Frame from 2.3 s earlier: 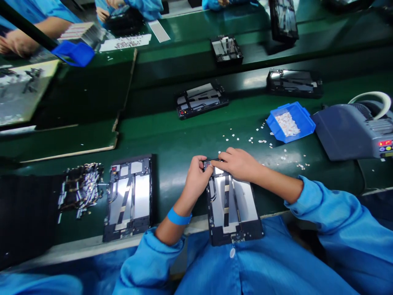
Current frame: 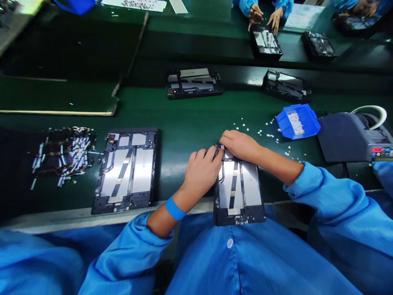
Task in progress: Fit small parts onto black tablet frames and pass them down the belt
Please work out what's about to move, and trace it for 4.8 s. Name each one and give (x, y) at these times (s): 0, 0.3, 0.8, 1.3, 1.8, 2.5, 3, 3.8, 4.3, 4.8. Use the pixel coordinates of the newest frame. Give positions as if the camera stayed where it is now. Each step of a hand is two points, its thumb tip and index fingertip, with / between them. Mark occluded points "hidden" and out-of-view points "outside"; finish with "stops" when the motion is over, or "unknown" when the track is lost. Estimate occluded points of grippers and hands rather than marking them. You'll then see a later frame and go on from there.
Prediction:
black tablet frame with silver panels: (238, 186) (238, 186) (238, 187) (238, 187) (238, 186) (238, 187) (238, 187) (238, 186) (235, 183) (93, 177)
left hand: (218, 162)/(224, 151) (219, 162)/(223, 151) (218, 162)/(219, 152) (219, 161)/(220, 154) (219, 162)/(221, 154) (219, 162)/(222, 154) (218, 162)/(221, 153) (217, 164)/(221, 153) (221, 185)/(216, 166) (62, 162)/(58, 159)
right hand: (225, 144)/(223, 146) (227, 140)/(223, 141) (227, 145)/(222, 146) (228, 141)/(227, 146) (223, 146)/(224, 148) (230, 143)/(225, 144) (229, 151)/(221, 148) (239, 149)/(228, 145) (254, 183)/(251, 162) (252, 129)/(247, 120)

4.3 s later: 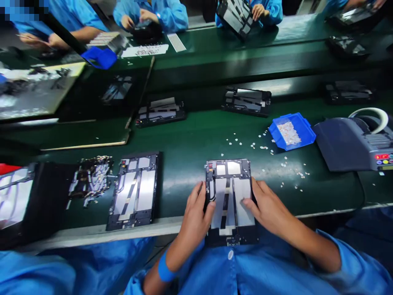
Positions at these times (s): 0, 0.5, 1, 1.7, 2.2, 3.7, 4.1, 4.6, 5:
black tablet frame with silver panels: (230, 199) (111, 198) (121, 193) stops
black tablet frame with silver panels: (160, 111) (160, 111) (160, 111) (160, 111) (140, 115) (239, 199) stops
black tablet frame with silver panels: (246, 102) (246, 102) (234, 100) (219, 211) (215, 209) hidden hidden hidden hidden
left hand: (214, 202)/(211, 184) (88, 188)/(87, 185) (151, 199)/(144, 179) (211, 191)/(210, 169) (209, 193)/(202, 177) (209, 166)/(221, 159) (207, 165)/(213, 168) (211, 169)/(210, 167) (212, 170)/(209, 165)
right hand: (247, 201)/(243, 178) (241, 146)/(237, 137) (245, 94)/(247, 97) (247, 247)/(252, 247) (148, 102)/(154, 106) (270, 193)/(268, 171) (233, 169)/(226, 161) (217, 165)/(214, 166) (217, 168)/(214, 168)

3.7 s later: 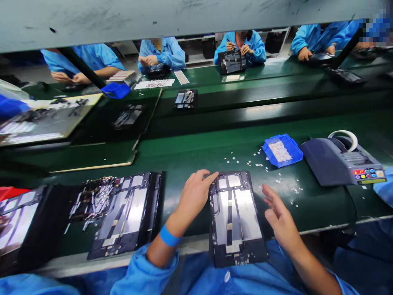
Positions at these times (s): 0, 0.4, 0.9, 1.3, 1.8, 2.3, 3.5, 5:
left hand: (208, 184)/(219, 177) (206, 184)/(212, 187) (210, 188)/(209, 186) (211, 188)/(208, 184) (213, 188)/(209, 182) (213, 190)/(210, 181) (209, 186)/(204, 177) (201, 187)/(205, 183)
right hand: (264, 209)/(263, 187) (230, 186)/(224, 179) (216, 184)/(212, 184) (216, 187)/(213, 186) (217, 188)/(214, 187) (216, 190)/(214, 189) (215, 186)/(216, 189) (218, 177)/(221, 183)

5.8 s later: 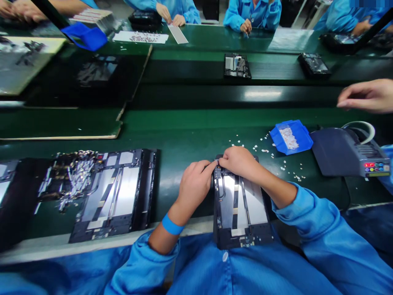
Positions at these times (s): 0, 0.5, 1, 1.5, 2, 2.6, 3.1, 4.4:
black tablet frame with silver panels: (243, 201) (243, 202) (242, 201) (235, 198) (245, 201) (249, 208) (243, 204) (243, 203)
small piece of tape: hidden hidden hidden hidden hidden (258, 169) (219, 162) (222, 161)
left hand: (209, 171)/(217, 163) (211, 172)/(218, 165) (222, 161)/(217, 161) (226, 156)/(216, 159) (224, 166)/(222, 163) (260, 176)/(255, 172) (217, 165)/(216, 169) (220, 160)/(220, 166)
right hand: (222, 160)/(225, 166) (228, 165)/(221, 164) (268, 167)/(258, 161) (383, 180)/(367, 192) (384, 175)/(364, 188) (261, 170)/(256, 174) (231, 164)/(222, 161) (232, 165)/(226, 163)

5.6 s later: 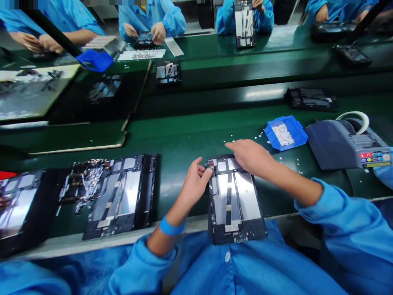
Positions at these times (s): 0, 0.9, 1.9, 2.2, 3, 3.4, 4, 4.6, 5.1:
black tablet frame with silver panels: (235, 199) hidden (102, 202) stops
right hand: (237, 157)/(229, 152) (245, 180)/(238, 170) (218, 169)/(216, 172) (217, 172)/(215, 174) (223, 166)/(215, 159) (220, 171)/(216, 172) (219, 172)/(216, 172) (232, 164)/(230, 169) (233, 167)/(231, 170)

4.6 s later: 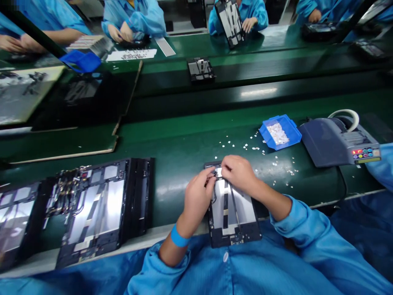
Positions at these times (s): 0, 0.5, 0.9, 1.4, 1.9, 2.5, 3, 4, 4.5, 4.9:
left hand: (212, 178)/(215, 169) (210, 174)/(207, 169) (210, 177)/(207, 171) (210, 176)/(206, 169) (209, 177)/(206, 170) (208, 177)/(205, 169) (198, 178)/(204, 173) (198, 172)/(204, 163) (213, 164)/(206, 162) (206, 162)/(201, 161)
right hand: (228, 166)/(227, 170) (230, 168)/(228, 171) (218, 174)/(216, 176) (271, 138)/(269, 141) (218, 176)/(216, 178) (269, 138)/(268, 144) (215, 166)/(217, 173) (217, 176)/(210, 176) (329, 167)/(323, 170) (360, 154)/(357, 166)

